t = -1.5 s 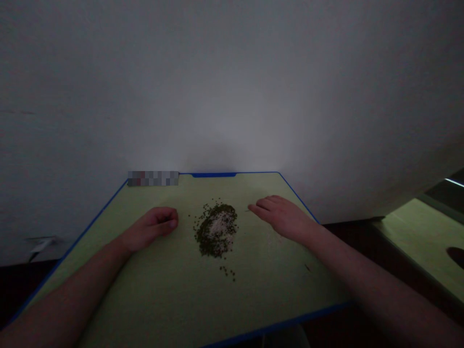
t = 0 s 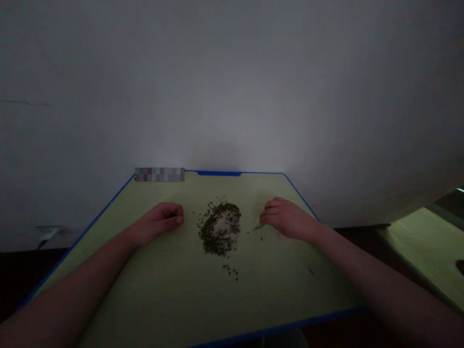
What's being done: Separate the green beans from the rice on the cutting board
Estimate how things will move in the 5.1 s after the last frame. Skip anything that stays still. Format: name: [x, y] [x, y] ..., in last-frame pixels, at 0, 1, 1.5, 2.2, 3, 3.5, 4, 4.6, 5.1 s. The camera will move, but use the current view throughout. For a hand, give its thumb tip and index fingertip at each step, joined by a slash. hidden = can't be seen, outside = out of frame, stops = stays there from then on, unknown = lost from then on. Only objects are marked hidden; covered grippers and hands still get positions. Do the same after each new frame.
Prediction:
clear plastic set square: [260, 226] [274, 231] [257, 246] [251, 241] [246, 242] [239, 247] [227, 267] [237, 295] [254, 312]
small cluster of green beans: [231, 271] [231, 271] [231, 271] [231, 271] [231, 271] [231, 271] [229, 276] [237, 319] [232, 324]
right hand: [266, 223]/[260, 226] [280, 232]/[277, 227] [267, 251]/[260, 245] [260, 244]/[251, 239] [255, 247]/[245, 243] [249, 249]/[237, 245] [235, 260]/[220, 262] [251, 290]/[235, 288] [267, 311]/[254, 307]

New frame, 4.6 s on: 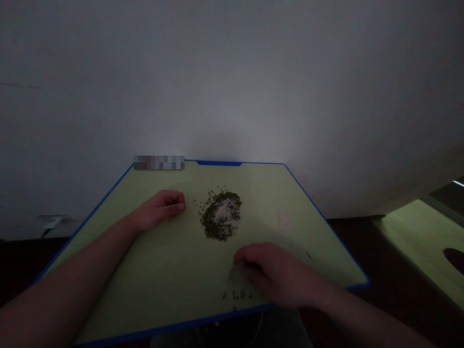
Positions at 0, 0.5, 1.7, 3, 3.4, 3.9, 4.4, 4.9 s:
clear plastic set square: [238, 275] [254, 290] [303, 232] [293, 259] [279, 225] [260, 215] [265, 187] [275, 215]
right hand: [252, 270]/[236, 269] [266, 289]/[254, 285] [318, 229]/[313, 220] [308, 260]/[294, 266] [289, 230]/[279, 228] [266, 218]/[258, 210] [272, 187]/[265, 188] [286, 218]/[273, 222]

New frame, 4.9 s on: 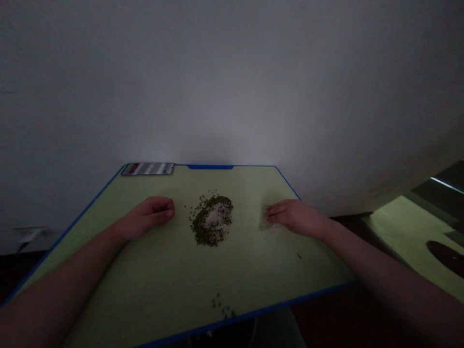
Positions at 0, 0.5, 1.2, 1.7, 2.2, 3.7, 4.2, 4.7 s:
clear plastic set square: [265, 217] [272, 232] [242, 214] [263, 251] [226, 255] hidden hidden hidden
right hand: [277, 220]/[263, 225] [281, 236]/[270, 240] [252, 220]/[240, 215] [278, 251]/[264, 250] [247, 261]/[229, 254] outside/[219, 340] [240, 344]/[226, 337] [248, 257]/[232, 251]

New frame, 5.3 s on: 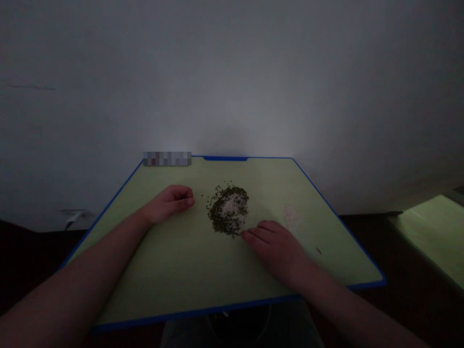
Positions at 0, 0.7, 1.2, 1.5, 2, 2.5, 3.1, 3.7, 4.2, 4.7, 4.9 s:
clear plastic set square: [241, 234] [240, 236] [244, 245] [240, 238] [223, 265] hidden hidden [270, 263] [256, 267] [241, 271] [224, 254]
right hand: [253, 243]/[243, 237] [257, 243]/[245, 237] [264, 254]/[249, 245] [256, 252]/[242, 242] [239, 282]/[224, 270] [259, 332]/[248, 326] [228, 322]/[225, 321] [291, 277]/[274, 264] [268, 323]/[254, 315] [261, 289]/[244, 277] [233, 280]/[221, 261]

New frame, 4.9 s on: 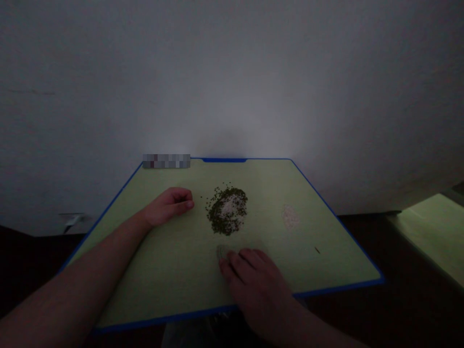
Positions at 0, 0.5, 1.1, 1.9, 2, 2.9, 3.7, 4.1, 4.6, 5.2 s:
clear plastic set square: [223, 255] [269, 229] [267, 216] [274, 211] [268, 217] [255, 233] [250, 230] [248, 231] [245, 243] [242, 296]
right hand: [232, 281]/[220, 262] [281, 243]/[269, 232] [278, 219]/[270, 215] [282, 215]/[275, 208] [278, 221]/[268, 213] [268, 237]/[254, 231] [264, 230]/[250, 229] [262, 232]/[248, 232] [257, 247]/[243, 247] [250, 320]/[240, 315]

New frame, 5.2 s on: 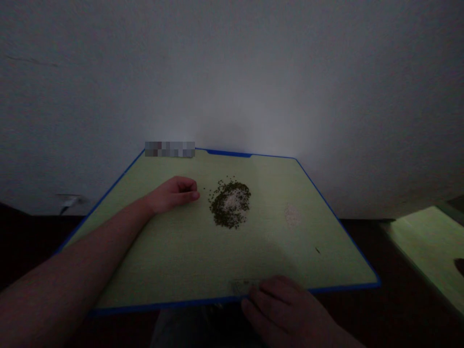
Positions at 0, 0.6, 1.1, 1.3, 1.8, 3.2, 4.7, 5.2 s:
clear plastic set square: [244, 288] [261, 229] [280, 219] [289, 221] [271, 199] [255, 277] [277, 218] [261, 204]
right hand: [252, 312]/[242, 306] [271, 233]/[261, 237] [292, 223]/[279, 226] [301, 226]/[287, 226] [285, 206]/[273, 200] [269, 273]/[258, 274] [294, 225]/[280, 216] [274, 209]/[262, 199]

